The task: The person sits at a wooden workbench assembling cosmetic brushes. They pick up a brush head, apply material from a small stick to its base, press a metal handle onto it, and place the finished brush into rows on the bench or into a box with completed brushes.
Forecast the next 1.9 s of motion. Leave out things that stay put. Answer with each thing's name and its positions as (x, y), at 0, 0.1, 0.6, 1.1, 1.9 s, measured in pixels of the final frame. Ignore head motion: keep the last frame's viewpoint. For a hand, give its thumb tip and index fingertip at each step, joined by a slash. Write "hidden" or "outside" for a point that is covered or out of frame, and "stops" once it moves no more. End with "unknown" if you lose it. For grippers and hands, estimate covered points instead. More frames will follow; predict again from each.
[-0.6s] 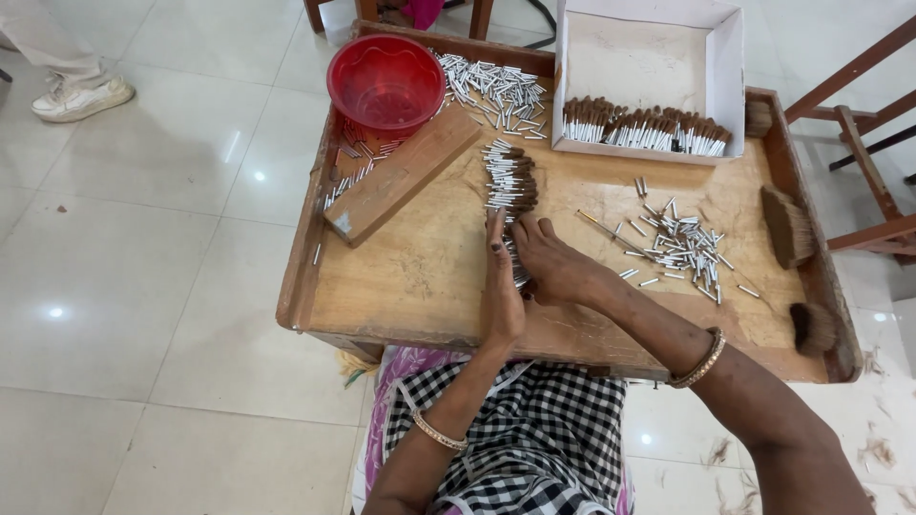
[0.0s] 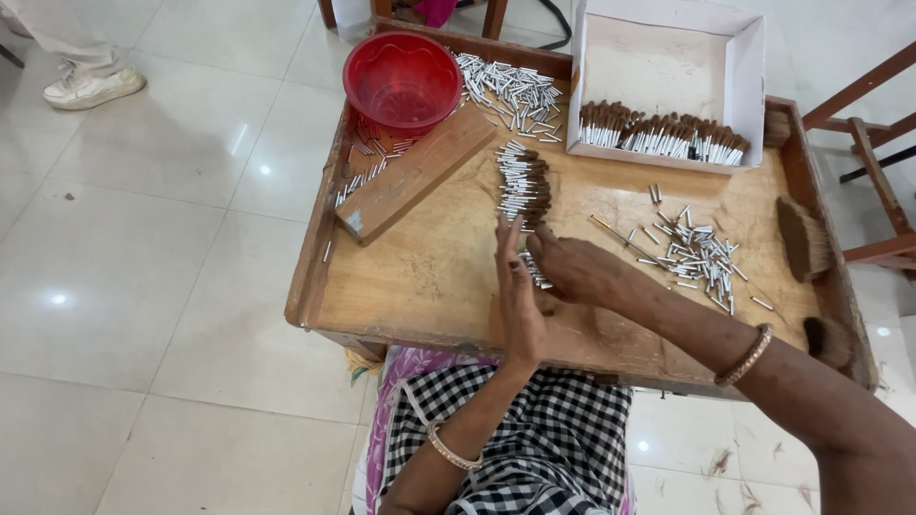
bunch of brush heads with silver ferrules: (537, 267) (535, 261) (525, 252) (491, 250) (466, 208)
left hand: (514, 265)/(521, 218) (479, 270)/(491, 222) (431, 283)/(462, 242) (455, 241)/(471, 206) (358, 332)/(410, 314)
right hand: (553, 277)/(547, 246) (549, 262)/(544, 240) (530, 276)/(532, 250) (495, 276)/(495, 248) (453, 227)/(454, 197)

